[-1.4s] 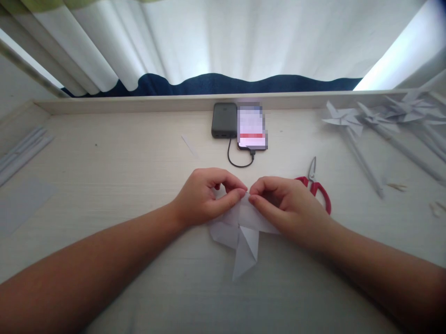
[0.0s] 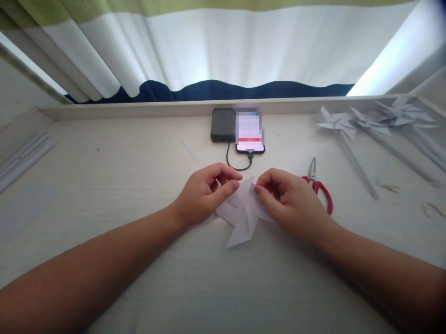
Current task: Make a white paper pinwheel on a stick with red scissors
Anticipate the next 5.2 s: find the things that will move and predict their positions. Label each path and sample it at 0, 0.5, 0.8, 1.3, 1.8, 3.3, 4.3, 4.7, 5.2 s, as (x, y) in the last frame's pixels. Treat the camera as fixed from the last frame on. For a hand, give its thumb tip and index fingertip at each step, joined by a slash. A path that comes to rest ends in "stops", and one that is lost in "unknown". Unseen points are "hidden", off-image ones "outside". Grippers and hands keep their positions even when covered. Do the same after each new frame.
white folded paper pinwheel head: (245, 209) (251, 204) (254, 202) (250, 202) (251, 206) (245, 206) (245, 205) (245, 205) (250, 205)
left hand: (240, 188)/(240, 182) (251, 219)/(247, 201) (246, 209)/(248, 200) (249, 204)/(243, 189) (251, 209)/(238, 195) (241, 202)/(238, 198) (240, 203)/(238, 199) (241, 203)/(239, 199) (246, 202)/(233, 199)
right hand: (258, 191)/(258, 195) (261, 188)/(265, 191) (264, 189)/(267, 189) (259, 208)/(254, 199) (257, 208)/(250, 201) (258, 207)/(253, 203) (257, 207)/(253, 202) (258, 207)/(252, 202) (252, 208)/(247, 196)

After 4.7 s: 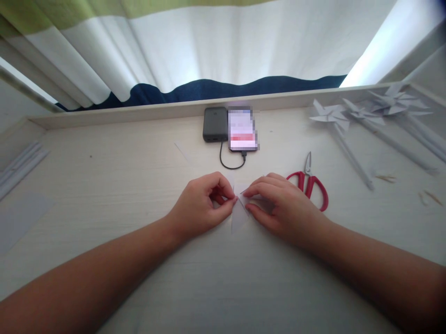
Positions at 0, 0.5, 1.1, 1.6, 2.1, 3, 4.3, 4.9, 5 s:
white folded paper pinwheel head: (238, 204) (243, 205) (239, 206) (243, 208) (239, 198) (239, 195) (244, 205) stops
left hand: (234, 203)/(232, 199) (238, 202)/(225, 199) (237, 199)/(215, 199) (239, 203)/(219, 201) (236, 210)/(234, 196) (234, 197)/(235, 196) (240, 204)/(239, 201) stops
right hand: (252, 206)/(245, 201) (245, 208)/(239, 195) (246, 203)/(237, 203) (247, 202)/(243, 203) (252, 201)/(247, 198) (252, 203)/(243, 191) (248, 205)/(240, 199) stops

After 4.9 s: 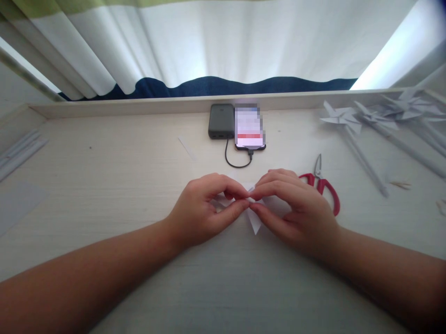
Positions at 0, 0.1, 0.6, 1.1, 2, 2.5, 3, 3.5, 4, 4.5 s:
white folded paper pinwheel head: (252, 204) (252, 205) (253, 206) (253, 205) (253, 206) (255, 206) (253, 208) (252, 209) (253, 215) (251, 213)
left hand: (247, 206)/(248, 200) (248, 206)/(249, 198) (245, 208)/(246, 204) (245, 209)/(247, 204) (247, 205)/(246, 203) (244, 198)/(244, 196) (246, 202)/(244, 202) (243, 205)/(243, 208) (248, 208)/(246, 212) (246, 215)/(249, 216)
right hand: (255, 206)/(250, 201) (255, 205)/(251, 200) (255, 204)/(253, 204) (255, 205)/(254, 207) (260, 208)/(253, 208) (272, 206)/(261, 199) (270, 205)/(259, 202) (267, 206)/(258, 204) (262, 214)/(259, 212) (262, 216)/(261, 220)

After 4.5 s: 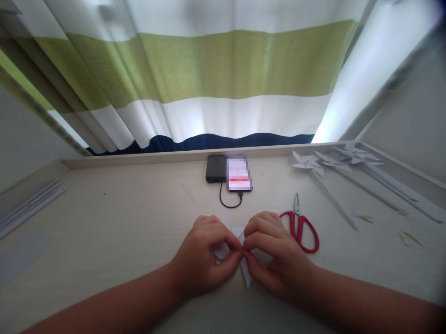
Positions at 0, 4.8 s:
white folded paper pinwheel head: (241, 250) (249, 273)
left hand: (238, 253)/(240, 253) (249, 285)/(249, 294)

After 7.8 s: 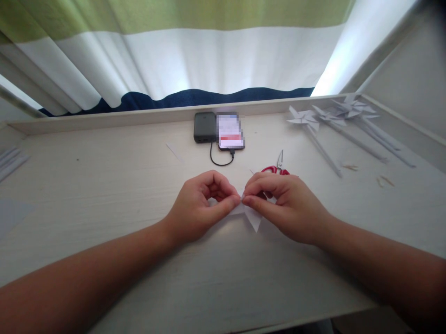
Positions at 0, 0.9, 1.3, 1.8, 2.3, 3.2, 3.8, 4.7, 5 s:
white folded paper pinwheel head: (245, 208) (246, 206) (248, 206) (244, 194) (238, 203) (236, 186) (235, 189) (237, 193) (238, 195)
left hand: (241, 201)/(231, 197) (240, 199)/(225, 196) (241, 199)/(221, 198) (243, 203)/(225, 202) (210, 171)/(216, 166) (223, 190)/(223, 190) (224, 194)/(226, 189) (231, 199)/(231, 195) (229, 201)/(232, 196)
right hand: (246, 201)/(245, 207) (248, 198)/(247, 202) (248, 198)/(247, 202) (251, 201)/(250, 202) (258, 213)/(251, 217) (270, 201)/(264, 202) (253, 203)/(250, 203) (247, 197)/(241, 193) (246, 199)/(239, 194)

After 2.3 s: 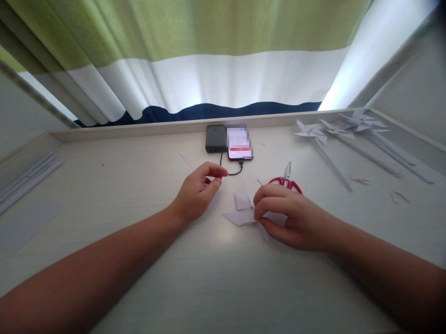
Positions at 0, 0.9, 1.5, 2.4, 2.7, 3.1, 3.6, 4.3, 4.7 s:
white folded paper pinwheel head: (247, 211) (246, 195) (245, 197) (247, 202) stops
left hand: (221, 180)/(227, 175) (232, 198)/(232, 198) (234, 202)/(236, 197) (240, 207)/(241, 203) (238, 208)/(242, 204) (238, 209)/(244, 206) (244, 210)/(245, 205) (245, 207)/(245, 205) (242, 208)/(242, 208)
right hand: (266, 222)/(260, 226) (278, 211)/(273, 212) (262, 212)/(258, 212) (256, 206)/(250, 202) (255, 208)/(248, 202) (255, 209)/(250, 208) (251, 209)/(251, 210) (250, 207)/(252, 207) (251, 209)/(251, 212)

